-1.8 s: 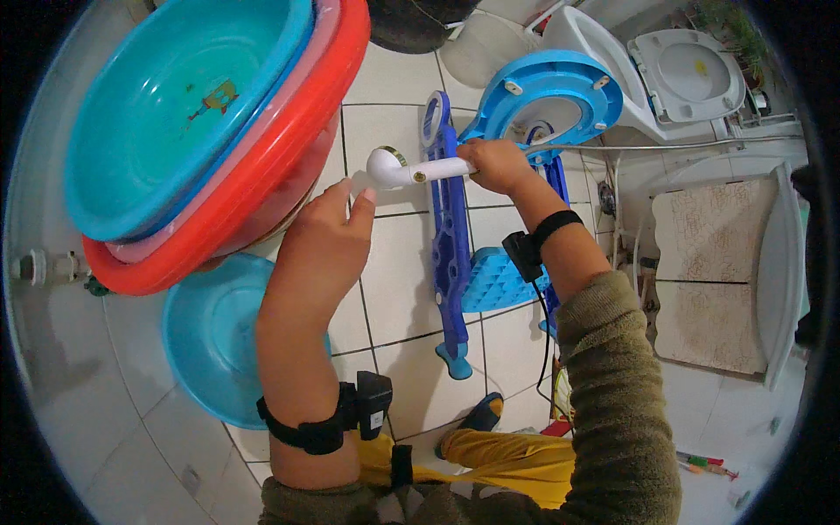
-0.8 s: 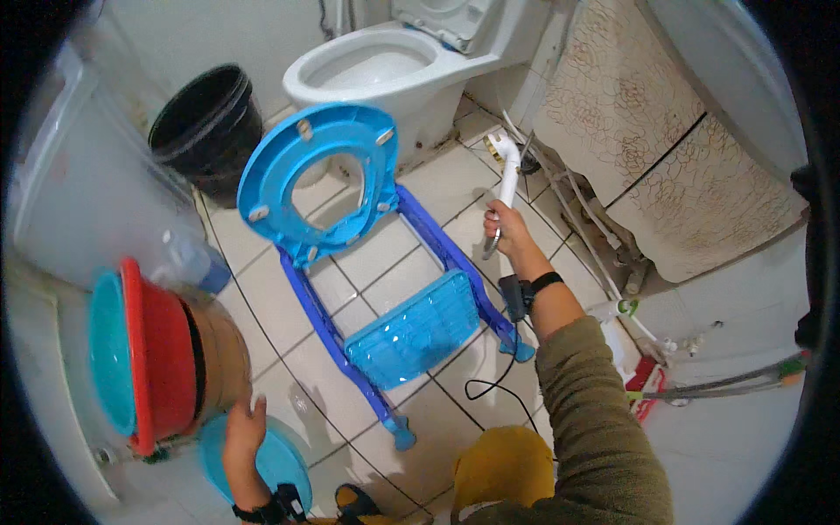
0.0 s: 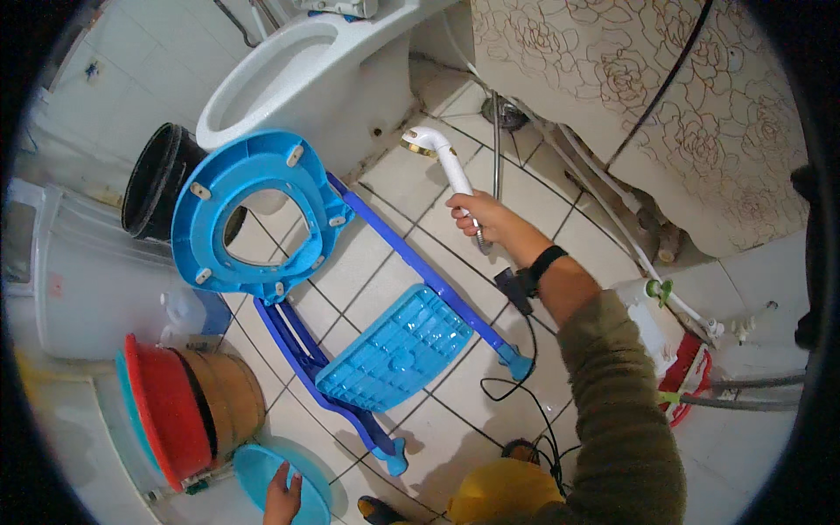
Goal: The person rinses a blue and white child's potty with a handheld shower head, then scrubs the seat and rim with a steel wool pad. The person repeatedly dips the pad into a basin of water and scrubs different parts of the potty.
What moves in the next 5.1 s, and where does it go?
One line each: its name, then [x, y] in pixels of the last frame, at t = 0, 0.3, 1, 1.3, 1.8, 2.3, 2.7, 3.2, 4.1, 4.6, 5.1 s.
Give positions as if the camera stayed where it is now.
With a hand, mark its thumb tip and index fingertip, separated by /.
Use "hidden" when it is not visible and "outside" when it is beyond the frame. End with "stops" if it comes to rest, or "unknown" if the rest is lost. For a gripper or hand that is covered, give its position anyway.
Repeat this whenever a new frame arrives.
white handheld shower head: [449, 161] [494, 221] [482, 330] [493, 381] [412, 315] [374, 263] [346, 265] [314, 309] [345, 306] [297, 281] [361, 384]
left hand: [297, 475]/[287, 463] [305, 464]/[294, 451] [305, 466]/[291, 448] [303, 481]/[286, 462] [303, 489]/[284, 468] stops
right hand: [448, 203]/[455, 202] [506, 273]/[513, 266] [543, 351]/[536, 339] [542, 349]/[535, 341] [464, 286]/[452, 278] [430, 270]/[427, 259] [393, 253]/[383, 243] [342, 332]/[355, 323] [386, 336]/[394, 323] [304, 325]/[312, 324] [408, 404]/[404, 392]

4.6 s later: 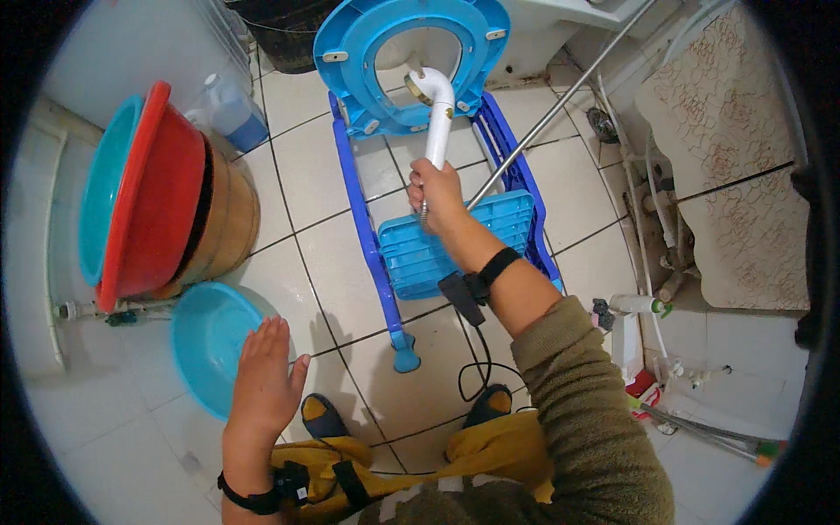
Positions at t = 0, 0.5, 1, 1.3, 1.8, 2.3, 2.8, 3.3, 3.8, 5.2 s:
white handheld shower head: [438, 121] [425, 253] [430, 381] [436, 405] [448, 395] [561, 365] [455, 242] outside [450, 54] [598, 104]
blue and white child's potty seat: [413, 59] [413, 59] [413, 59] [413, 59] [413, 59] [413, 59] [413, 59] [413, 59] [413, 59] [437, 68]
left hand: [302, 361]/[282, 323] [302, 360]/[283, 323] [303, 354]/[284, 320] [304, 354]/[284, 320] [300, 359]/[281, 324] [303, 357]/[289, 320] [323, 341]/[309, 305] [318, 330]/[304, 298] [307, 331]/[294, 298] [371, 67]/[367, 35]
right hand: [412, 164]/[418, 169] [469, 292]/[467, 279] [480, 349]/[471, 339] [469, 369]/[466, 365] [486, 377]/[484, 374] [592, 355]/[592, 350] [528, 252]/[524, 238] [442, 62]/[453, 64] [418, 116]/[431, 116] [542, 159]/[549, 160]

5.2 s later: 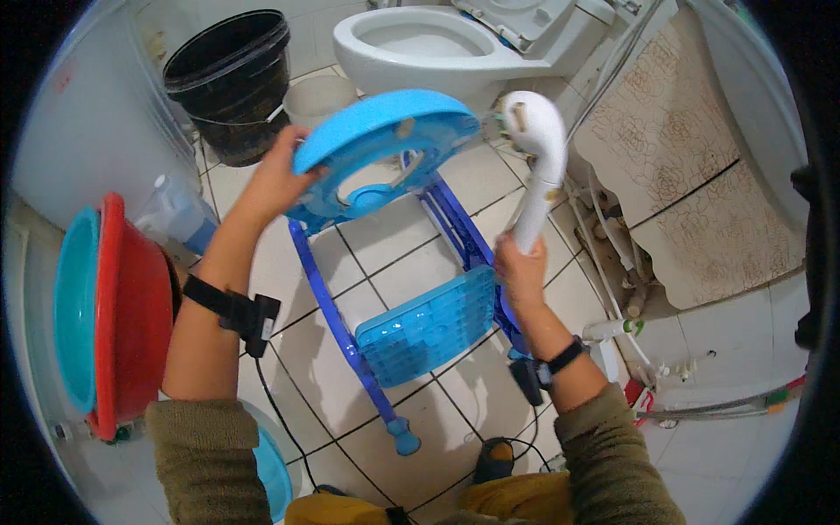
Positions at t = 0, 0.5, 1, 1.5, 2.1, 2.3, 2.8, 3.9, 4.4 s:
white handheld shower head: [545, 171] [513, 213] [514, 245] [413, 304] [493, 336] [462, 354] [363, 191] [319, 212] [476, 129]
blue and white child's potty seat: [383, 157] [407, 252] stops
left hand: [321, 171]/[313, 135] [378, 332]/[387, 296] [395, 338]/[376, 296] [363, 354]/[323, 321] [345, 422]/[322, 399] [350, 425]/[327, 402] [343, 417]/[319, 392] [343, 398]/[325, 375] [293, 421]/[283, 399]
right hand: [498, 237]/[505, 235] [518, 287]/[528, 280] [532, 306]/[532, 292] [453, 361]/[450, 342] [530, 354]/[530, 343] [518, 359]/[516, 348] [404, 257]/[405, 235] [378, 251]/[369, 231] [487, 203]/[488, 188]

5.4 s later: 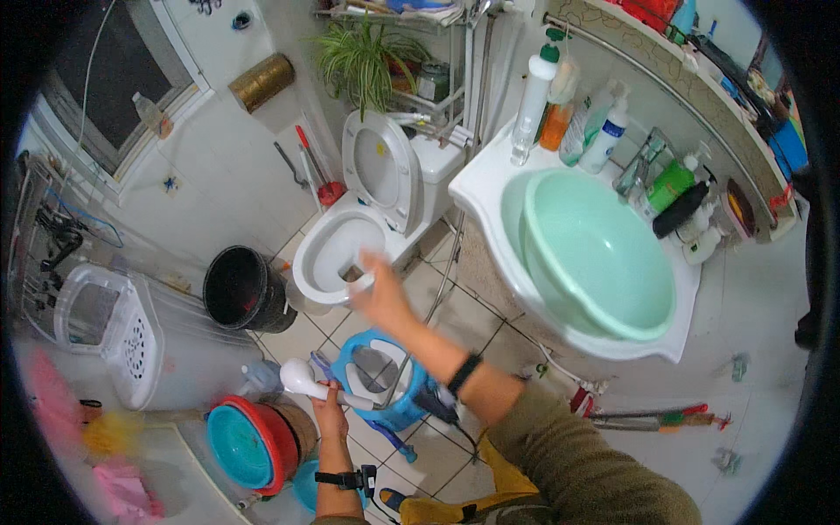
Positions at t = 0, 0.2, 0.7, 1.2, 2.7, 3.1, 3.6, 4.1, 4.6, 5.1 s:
white handheld shower head: [319, 390] [318, 394] [322, 414] [313, 451] [486, 236] [517, 222] stops
chrome sink faucet lever: [652, 147] [652, 147] [652, 147] [652, 147] [652, 147] [652, 147] [663, 143] [675, 142] stops
left hand: [333, 385]/[325, 383] [334, 391]/[322, 389] [341, 414]/[330, 412] [342, 448]/[319, 425] outside/[327, 518] [312, 462]/[305, 426] [593, 208]/[588, 222] [569, 184]/[564, 202] [563, 205]/[576, 217] [589, 211]/[590, 217]
right hand: [353, 285]/[364, 256] [418, 58]/[424, 56] [458, 42]/[460, 36] [365, 463]/[361, 442] [468, 224]/[459, 232] [475, 299]/[463, 290] [650, 161]/[640, 177] [620, 194]/[611, 198] [570, 208]/[572, 211] [624, 229]/[623, 235]

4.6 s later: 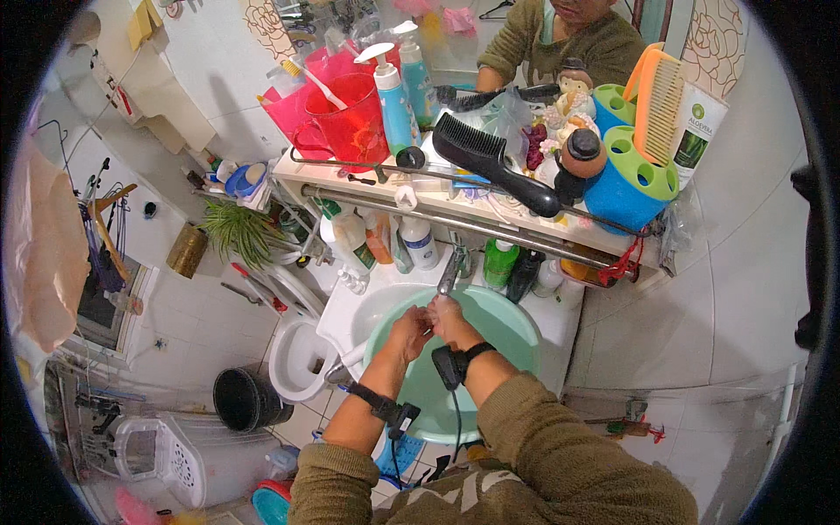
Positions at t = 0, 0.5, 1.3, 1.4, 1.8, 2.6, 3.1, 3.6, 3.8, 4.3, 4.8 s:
gray steel wool pad: [486, 408] [486, 408] [486, 408] [486, 408] [486, 408] [486, 408] [486, 408] [486, 408] [486, 408] [486, 409] [461, 434]
pink and black sponge: [481, 424] [481, 424] [481, 424] [481, 424] [481, 424] [481, 424] [481, 424] [481, 424] [483, 419] [482, 419] [453, 450]
left hand: [415, 304]/[433, 307] [447, 294]/[448, 300] [408, 352]/[417, 346] [410, 353]/[419, 349] [409, 362]/[411, 362] [369, 422]/[364, 401] [315, 506]/[316, 499] outside outside outside outside
right hand: [432, 294]/[432, 299] [473, 309]/[475, 313] [445, 307]/[443, 305] [454, 290]/[448, 280] [483, 300]/[474, 270] [498, 368]/[488, 351] [462, 461]/[451, 452] [490, 435]/[496, 415] [486, 422]/[495, 404] [486, 418]/[488, 407] [468, 453]/[459, 441]

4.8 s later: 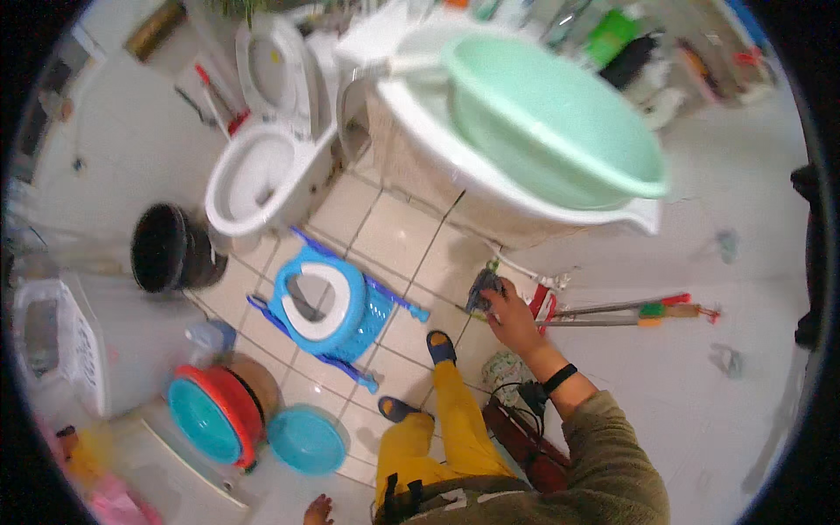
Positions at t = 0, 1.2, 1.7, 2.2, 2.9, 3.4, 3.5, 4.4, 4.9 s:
gray steel wool pad: [487, 282] [544, 100] [544, 100] [511, 121] [483, 118] [497, 109] [493, 116] [470, 110] [470, 110]
pink and black sponge: [478, 304] [572, 114] [572, 114] [542, 143] [546, 148] [519, 134] [524, 145] [509, 125] [504, 122]
left hand: [321, 501]/[324, 495] [300, 454]/[302, 441] [309, 456]/[308, 444] [321, 456]/[319, 444] [333, 467]/[329, 454] [305, 439]/[303, 427] [299, 416]/[293, 400] [516, 214]/[537, 149] [512, 216]/[535, 149]
right hand: [491, 315]/[484, 292] [569, 47]/[559, 51] [594, 11]/[588, 23] [539, 136]/[530, 137] [524, 135]/[493, 128] [530, 132]/[506, 130] [532, 127]/[503, 123] [529, 134]/[513, 138] [529, 141]/[518, 145]

